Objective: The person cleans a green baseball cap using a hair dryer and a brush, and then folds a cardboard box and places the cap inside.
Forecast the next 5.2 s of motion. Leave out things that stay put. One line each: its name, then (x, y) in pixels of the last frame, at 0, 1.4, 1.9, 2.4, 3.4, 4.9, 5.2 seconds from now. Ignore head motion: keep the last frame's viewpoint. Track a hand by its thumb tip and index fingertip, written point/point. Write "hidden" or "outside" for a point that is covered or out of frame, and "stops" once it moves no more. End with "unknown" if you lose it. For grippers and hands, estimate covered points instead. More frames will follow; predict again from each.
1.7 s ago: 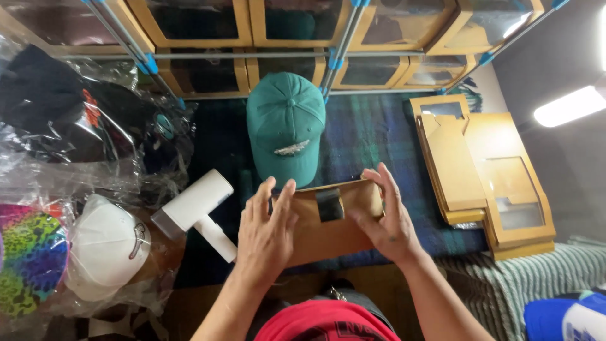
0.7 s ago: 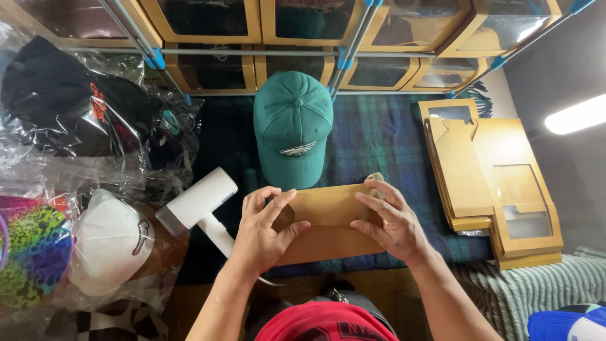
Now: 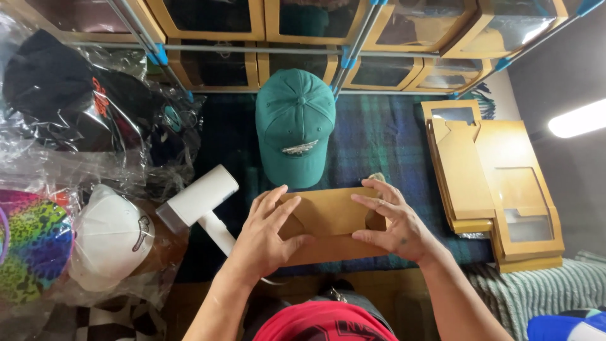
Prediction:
cardboard box with window lid: (329, 224) (327, 221) (325, 223) (323, 222) (323, 222) (353, 204) (321, 250)
left hand: (311, 236)/(296, 198) (300, 215)/(304, 192) (300, 215)/(301, 191) (303, 219)/(303, 190) (302, 215)/(302, 192) (294, 250)/(282, 218) (264, 242)/(247, 220)
right hand: (354, 237)/(355, 197) (346, 221)/(343, 193) (353, 212)/(342, 195) (345, 210)/(343, 190) (346, 216)/(346, 196) (365, 276)/(377, 250) (371, 291)/(370, 285)

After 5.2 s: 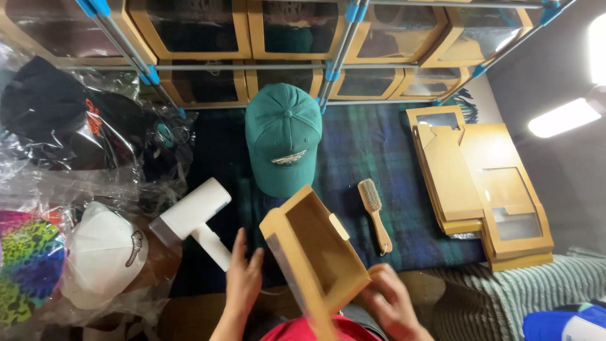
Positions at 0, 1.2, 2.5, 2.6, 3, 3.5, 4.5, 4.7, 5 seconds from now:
cardboard box with window lid: (314, 256) (311, 201) (313, 218) stops
left hand: (258, 250)/(240, 230) (275, 183)/(277, 182) (258, 200)/(256, 191) (260, 202)/(256, 193) (266, 229)/(250, 218) (289, 248)/(265, 221) (315, 267)/(316, 265) (313, 266)/(312, 272) (309, 260)/(311, 271)
right hand: (365, 294)/(364, 288) (353, 187)/(357, 160) (357, 195)/(351, 188) (363, 192)/(359, 185) (363, 214)/(369, 203) (345, 257)/(350, 227) (325, 280)/(322, 264) (329, 273)/(323, 260) (323, 264)/(325, 266)

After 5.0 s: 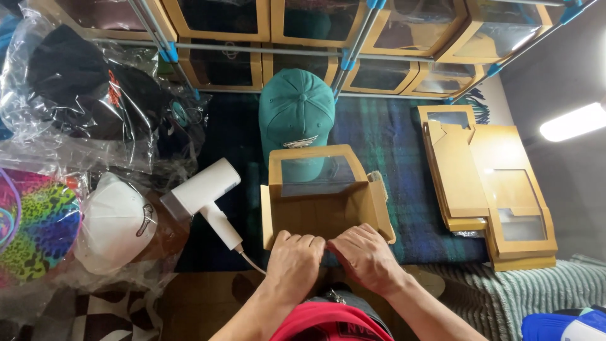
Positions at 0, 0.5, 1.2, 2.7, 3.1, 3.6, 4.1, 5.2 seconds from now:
green baseball cap: (297, 120) (297, 120) (298, 119) (419, 174) (353, 240) (328, 247) (331, 239) (325, 214)
cardboard box with window lid: (322, 204) (319, 166) stops
left hand: (315, 244)/(316, 255) (259, 129)/(252, 128) (276, 112)/(259, 117) (255, 279)/(245, 69) (279, 220)/(278, 212) (268, 220)/(279, 215) (270, 228)/(269, 217) (289, 215)/(295, 216)
right hand: (330, 246)/(332, 248) (341, 109)/(341, 113) (321, 101)/(332, 104) (441, 179)/(449, 160) (423, 210)/(415, 199) (374, 239)/(361, 231) (405, 295)/(370, 254) (348, 215)/(357, 216)

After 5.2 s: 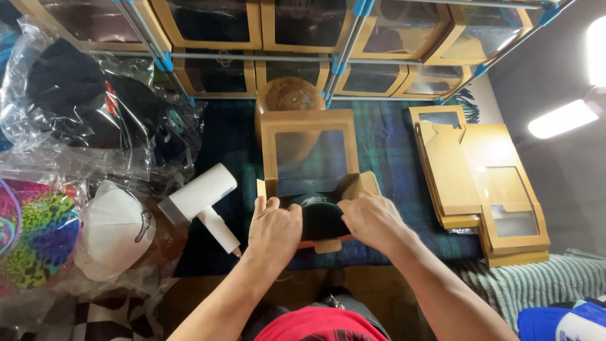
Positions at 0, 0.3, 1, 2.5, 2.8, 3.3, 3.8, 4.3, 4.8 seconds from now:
cardboard box with window lid: (314, 194) (314, 194) (314, 194) (310, 192) (314, 199) (317, 214) (315, 216) stops
left hand: (286, 218)/(292, 219) (289, 222)/(293, 224) (289, 223)/(290, 233) (296, 237)/(276, 207) (264, 188)/(249, 169) (261, 222)/(262, 187) (285, 269)/(277, 222) (280, 256)/(270, 240) (283, 257)/(273, 245)
right hand: (343, 217)/(353, 218) (348, 219)/(355, 223) (349, 225)/(350, 231) (352, 243)/(347, 220) (361, 185)/(371, 162) (370, 187)/(361, 178) (378, 242)/(370, 216) (366, 250)/(365, 225) (367, 253)/(368, 231)

